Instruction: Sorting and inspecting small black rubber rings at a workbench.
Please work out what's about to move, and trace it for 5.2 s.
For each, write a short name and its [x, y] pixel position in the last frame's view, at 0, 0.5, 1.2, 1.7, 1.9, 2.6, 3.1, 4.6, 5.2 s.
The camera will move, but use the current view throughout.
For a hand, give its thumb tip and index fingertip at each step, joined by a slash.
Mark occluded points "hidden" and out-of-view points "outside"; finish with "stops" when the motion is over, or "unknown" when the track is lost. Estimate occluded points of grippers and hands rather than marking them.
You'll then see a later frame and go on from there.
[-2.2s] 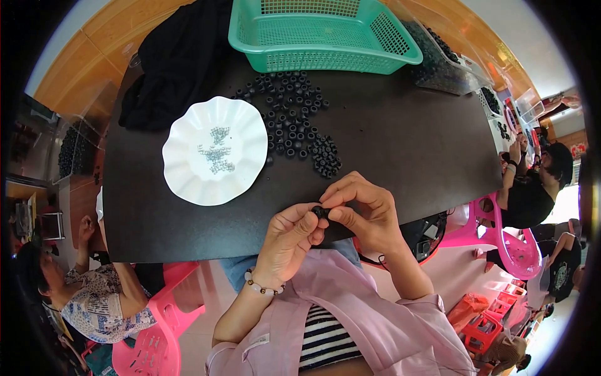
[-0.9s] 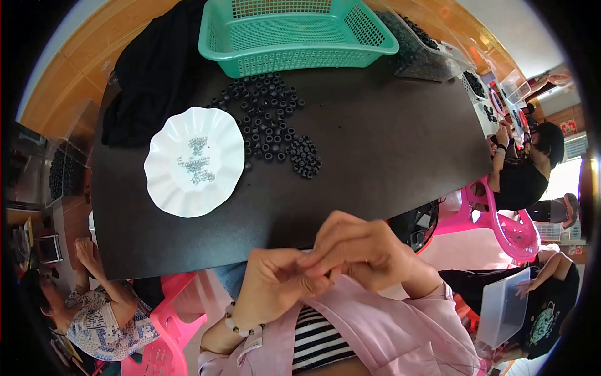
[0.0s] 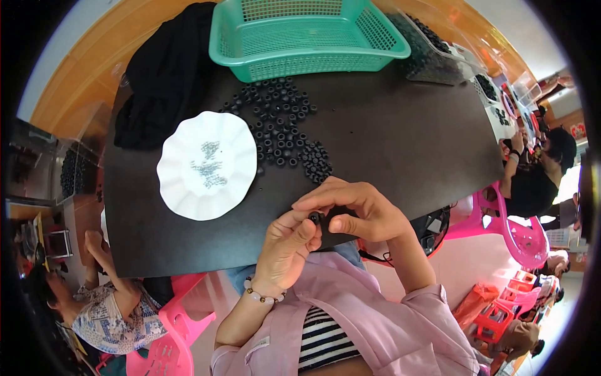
small black rubber ring: [315, 217] [310, 219] [305, 221] [304, 226] [302, 228] [318, 245] hidden [333, 171] [329, 168]
left hand: [305, 223]/[316, 215] [300, 224]/[311, 216] [303, 229]/[305, 217] [307, 233]/[304, 221] [297, 234]/[302, 227] [312, 246]/[320, 248] [303, 227]/[314, 227] outside [51, 254]/[76, 267]
right hand: [328, 231]/[305, 208] [320, 220]/[314, 200] [316, 221]/[318, 214] [313, 225]/[317, 221] [315, 223]/[317, 219] [322, 261]/[302, 237] [314, 248]/[295, 217] [332, 181]/[326, 158] [328, 174]/[321, 157]

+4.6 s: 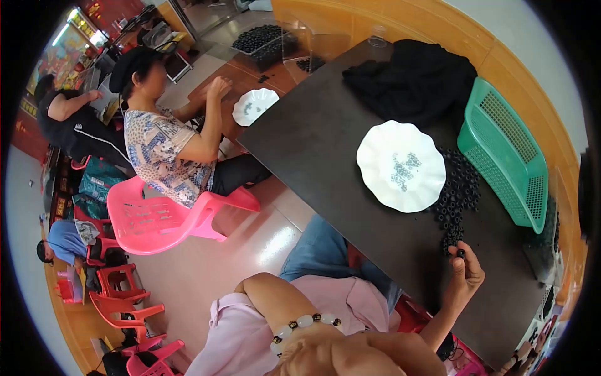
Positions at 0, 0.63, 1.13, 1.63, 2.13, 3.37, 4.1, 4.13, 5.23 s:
small black rubber ring: [460, 253] [458, 249] [456, 247] [456, 252] [483, 261] hidden hidden hidden hidden
left hand: [412, 368]/outside [275, 60]/[283, 99] outside [384, 253]/[395, 253] [401, 236]/[397, 238] [397, 241]/[397, 240] [401, 243]/[402, 238] [401, 243]/[402, 238] [351, 153]/[367, 146]
right hand: [457, 258]/[461, 242] [456, 252]/[458, 239] [454, 251]/[456, 238] [450, 256]/[457, 243] [475, 261]/[483, 251] [500, 220]/[504, 213] [470, 213]/[473, 201] [471, 213]/[474, 202] [477, 232]/[478, 224]

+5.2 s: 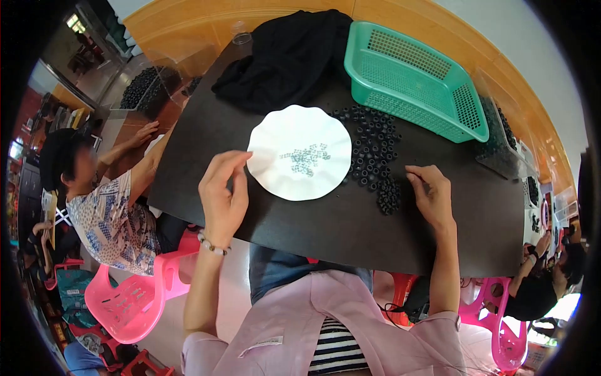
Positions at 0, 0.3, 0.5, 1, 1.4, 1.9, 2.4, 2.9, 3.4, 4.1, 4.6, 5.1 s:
left hand: [236, 172]/[247, 158] [232, 212]/[234, 202] [241, 215]/[239, 207] [247, 209]/[240, 203] [247, 209]/[239, 199] [195, 343]/[187, 342] outside outside outside [233, 289]/[236, 285] [240, 298]/[243, 303] [241, 302]/[240, 300]
right hand: [412, 176]/[410, 167] [404, 167]/[398, 160] [367, 166]/[359, 163] [289, 195]/[285, 192] [294, 194]/[289, 192] [313, 181]/[309, 174] [301, 177]/[290, 181] [312, 218]/[300, 220] [305, 230]/[295, 229] [346, 213]/[336, 209] [388, 162]/[380, 156] [409, 132]/[407, 125]

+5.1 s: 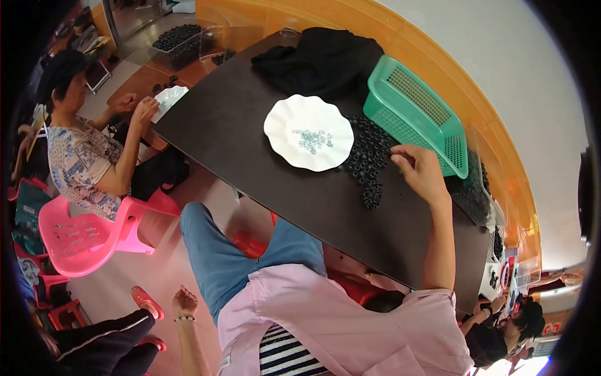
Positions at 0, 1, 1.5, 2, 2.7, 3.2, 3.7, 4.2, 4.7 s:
small black rubber ring: hidden hidden hidden hidden [279, 233] [273, 245] [272, 235] [269, 238] [256, 229]
left hand: [182, 288]/[181, 286] [183, 240]/[187, 233] [200, 239]/[207, 236] [217, 239]/[225, 238] [273, 232]/[280, 227] [265, 241]/[282, 247] [261, 237]/[280, 232] [261, 238]/[276, 235] [253, 229]/[262, 227]
right hand: [397, 158]/[396, 151] [407, 188]/[403, 179] [394, 174]/[396, 162] [386, 173]/[387, 160] [284, 241]/[279, 221] [282, 254]/[266, 235] [280, 241]/[270, 228] [274, 244]/[268, 229] [362, 172]/[362, 160]

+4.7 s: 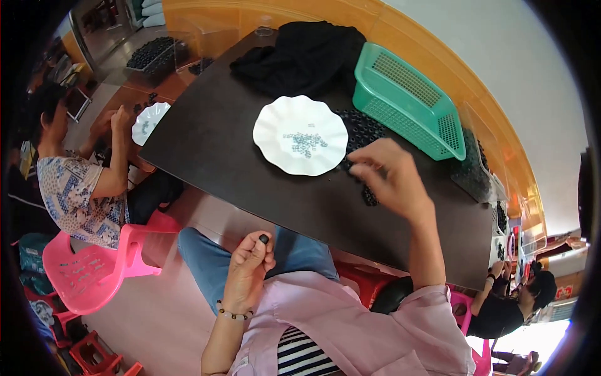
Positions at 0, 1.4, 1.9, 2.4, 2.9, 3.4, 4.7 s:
small black rubber ring: [264, 240] [259, 239] [267, 239] [262, 240] [244, 249] [226, 252] [221, 261]
left hand: [261, 241]/[269, 236] [254, 240]/[264, 237] [261, 241]/[271, 234] [253, 243]/[264, 238] [237, 251]/[244, 247] [218, 259]/[226, 250] [214, 265]/[221, 259]
right hand: [360, 169]/[358, 158] [393, 181]/[389, 174] [388, 179]/[388, 173] [386, 168]/[385, 163] unknown

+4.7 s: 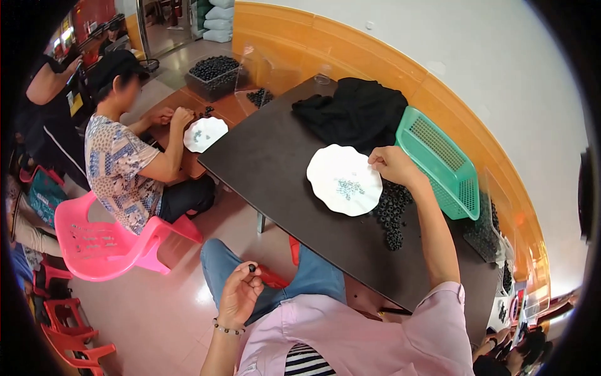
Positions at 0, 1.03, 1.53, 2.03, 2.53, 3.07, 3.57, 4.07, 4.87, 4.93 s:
small black rubber ring: [252, 268] [274, 251] [279, 258] [279, 257] [273, 252] [261, 253] [260, 244] [227, 253] [241, 265] [238, 270]
left hand: [245, 269]/[251, 266] [263, 256]/[275, 250] [272, 258]/[283, 249] [271, 260]/[282, 254] [266, 256]/[284, 250] [252, 254]/[270, 256] [147, 249]/[154, 244] [165, 263]/[168, 269] [166, 321]/[173, 322] [173, 342]/[180, 343]
right hand: [377, 164]/[374, 161] [331, 188]/[326, 186] [286, 257]/[280, 250] [284, 263]/[273, 255] [273, 260]/[267, 250] [258, 267]/[257, 249] [257, 256]/[260, 240] [222, 267]/[231, 246] [235, 280]/[247, 257] [234, 284]/[243, 262]

